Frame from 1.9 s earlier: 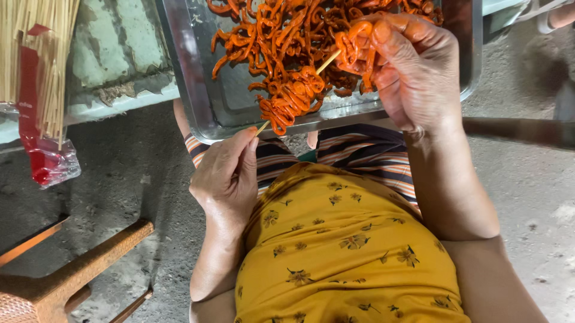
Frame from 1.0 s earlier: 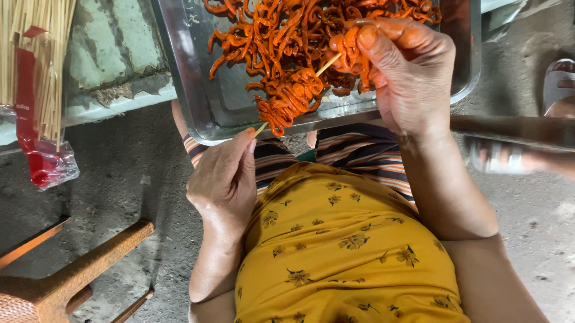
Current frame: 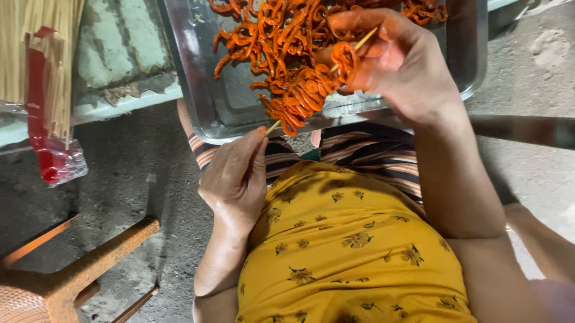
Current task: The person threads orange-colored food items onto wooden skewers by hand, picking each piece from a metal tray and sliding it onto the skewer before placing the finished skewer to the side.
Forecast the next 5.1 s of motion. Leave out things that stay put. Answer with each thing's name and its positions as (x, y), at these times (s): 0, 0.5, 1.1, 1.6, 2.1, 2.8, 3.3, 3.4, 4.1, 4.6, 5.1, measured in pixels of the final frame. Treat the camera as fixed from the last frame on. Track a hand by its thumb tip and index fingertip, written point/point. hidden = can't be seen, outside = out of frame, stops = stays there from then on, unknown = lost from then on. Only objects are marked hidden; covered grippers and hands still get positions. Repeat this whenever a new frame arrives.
orange marinated food strand: (345, 63) (354, 52) (355, 48) (356, 53) (353, 61) (346, 52) (344, 54) (345, 54) (345, 55) (344, 53) (346, 61)
right hand: (359, 75)/(356, 35) (412, 36)/(414, 21) (399, 28)/(391, 22) (390, 39)/(390, 29) (406, 42)/(378, 28) (384, 31)/(387, 7) (389, 30)/(377, 23) (387, 30)/(381, 25) (382, 34)/(383, 29) (383, 33)/(386, 24) (377, 48)/(376, 34)

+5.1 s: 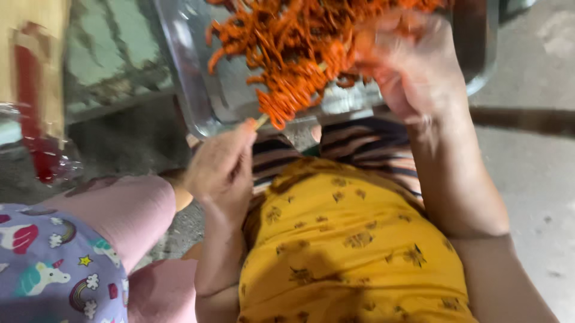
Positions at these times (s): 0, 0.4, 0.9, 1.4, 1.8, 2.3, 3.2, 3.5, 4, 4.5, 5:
wooden skewer threaded with orange food: (304, 83) (310, 82) (314, 79) (305, 73) (275, 77) (240, 98) stops
orange marinated food strand: (341, 54) (346, 56) (336, 56) (326, 50) hidden hidden hidden hidden hidden hidden hidden
left hand: (252, 128)/(254, 121) (260, 133)/(257, 119) (263, 133)/(257, 124) (256, 130)/(253, 123) (242, 126)/(238, 120) (315, 301)/(339, 284) outside outside/(246, 310) outside (324, 252)/(355, 229) (329, 156)/(331, 167)
right hand: (373, 40)/(372, 25) (369, 48)/(370, 39) (344, 80)/(340, 32) (331, 74)/(332, 38) (365, 61)/(367, 46) (368, 59)/(367, 48) (374, 63)/(373, 49) (368, 58)/(372, 51) (351, 64)/(347, 59) (333, 65)/(332, 54) (338, 41)/(340, 25)

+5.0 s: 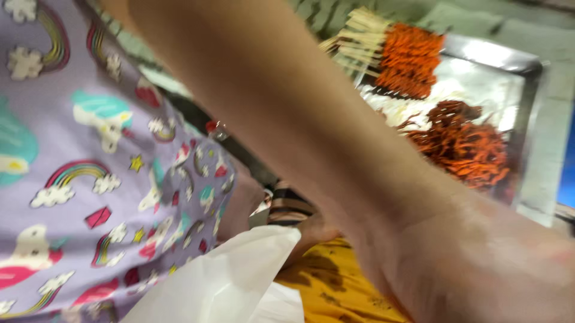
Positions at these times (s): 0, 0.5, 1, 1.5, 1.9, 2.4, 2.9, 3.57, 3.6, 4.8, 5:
left hand: (356, 220)/(351, 230) (347, 195)/(358, 204) (325, 185)/(341, 189) (326, 178)/(338, 180) (327, 177)/(337, 180) (328, 180)/(339, 182) (330, 188)/(341, 189) (333, 192)/(341, 192) stops
right hand: (415, 156)/(419, 151) (414, 169)/(419, 164) (399, 171)/(404, 167) (396, 169)/(401, 164) (393, 167)/(398, 161) (394, 166)/(399, 160) (395, 170)/(399, 166) (392, 174)/(400, 171) (393, 174)/(401, 171) (391, 174)/(395, 168) (391, 169)/(396, 164)

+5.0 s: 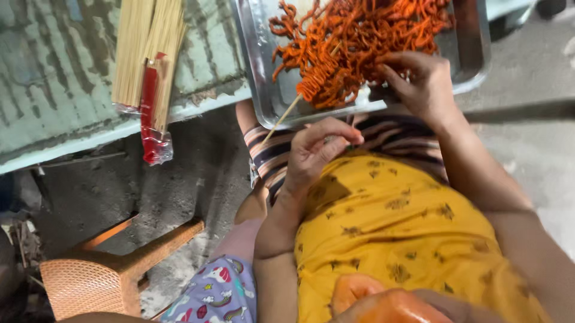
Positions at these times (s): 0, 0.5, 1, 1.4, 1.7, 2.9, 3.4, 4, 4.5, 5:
wooden skewer threaded with orange food: (313, 81) (313, 81) (313, 81) (313, 81) (314, 69) (304, 58) (298, 58) (302, 62) (303, 62) (306, 58)
left hand: (342, 142)/(352, 139) (337, 136)/(348, 134) (329, 134)/(341, 129) (317, 117)/(321, 111) (288, 103)/(286, 94) (281, 88)/(280, 86) stops
right hand: (384, 69)/(386, 60) (386, 72)/(388, 62) (386, 73)/(388, 62) (382, 74)/(386, 64) (383, 71)/(386, 62) (378, 85)/(381, 78) (407, 51)/(403, 42) unknown

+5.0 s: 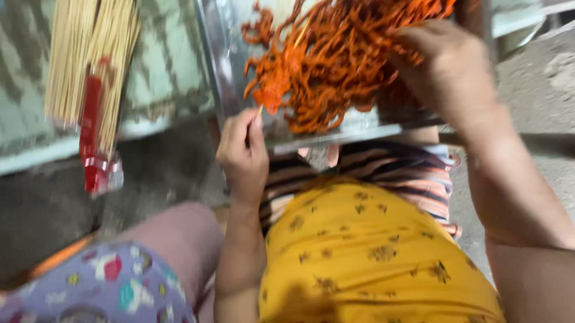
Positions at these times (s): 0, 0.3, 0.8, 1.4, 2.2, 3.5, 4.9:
wooden skewer threaded with orange food: (279, 77) (284, 69) (281, 66) (284, 69) (286, 71) (302, 79) (318, 99)
orange marinated food strand: hidden hidden (395, 38) (425, 64) (386, 98) (366, 65) (374, 69)
left hand: (256, 117)/(255, 112) (258, 118)/(256, 112) (258, 107)/(256, 102) (260, 110)/(259, 107) (263, 109)/(262, 106) (272, 121)/(272, 116) (277, 133)/(274, 128)
right hand: (397, 53)/(401, 39) (382, 41)/(388, 27) (408, 45)/(406, 36) (441, 73)/(443, 57) (400, 109)/(397, 95) (380, 71)/(384, 52) (392, 51)/(382, 44)

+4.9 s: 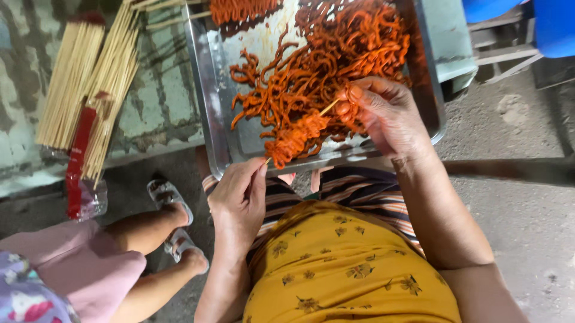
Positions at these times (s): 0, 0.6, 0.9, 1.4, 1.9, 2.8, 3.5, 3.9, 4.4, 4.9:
wooden skewer threaded with orange food: (299, 134) (288, 139) (292, 135) (291, 136) (299, 139) (297, 137) (295, 137) stops
orange marinated food strand: (347, 108) (332, 117) (329, 117) (332, 115) (335, 112) (334, 111) (336, 113) (332, 116) (332, 113) (334, 119)
left hand: (263, 165)/(260, 160) (252, 172)/(248, 169) (257, 174)/(253, 168) (256, 173)/(252, 166) (265, 170)/(261, 165) (264, 169)/(258, 165) (262, 171)/(257, 166) stops
right hand: (360, 93)/(352, 87) (344, 113)/(335, 98) (333, 109)/(324, 93) (340, 104)/(333, 91) (345, 100)/(339, 88) (343, 100)/(339, 90) (345, 106)/(341, 95) (339, 110)/(336, 99) (336, 108)/(337, 97) (343, 108)/(341, 98)

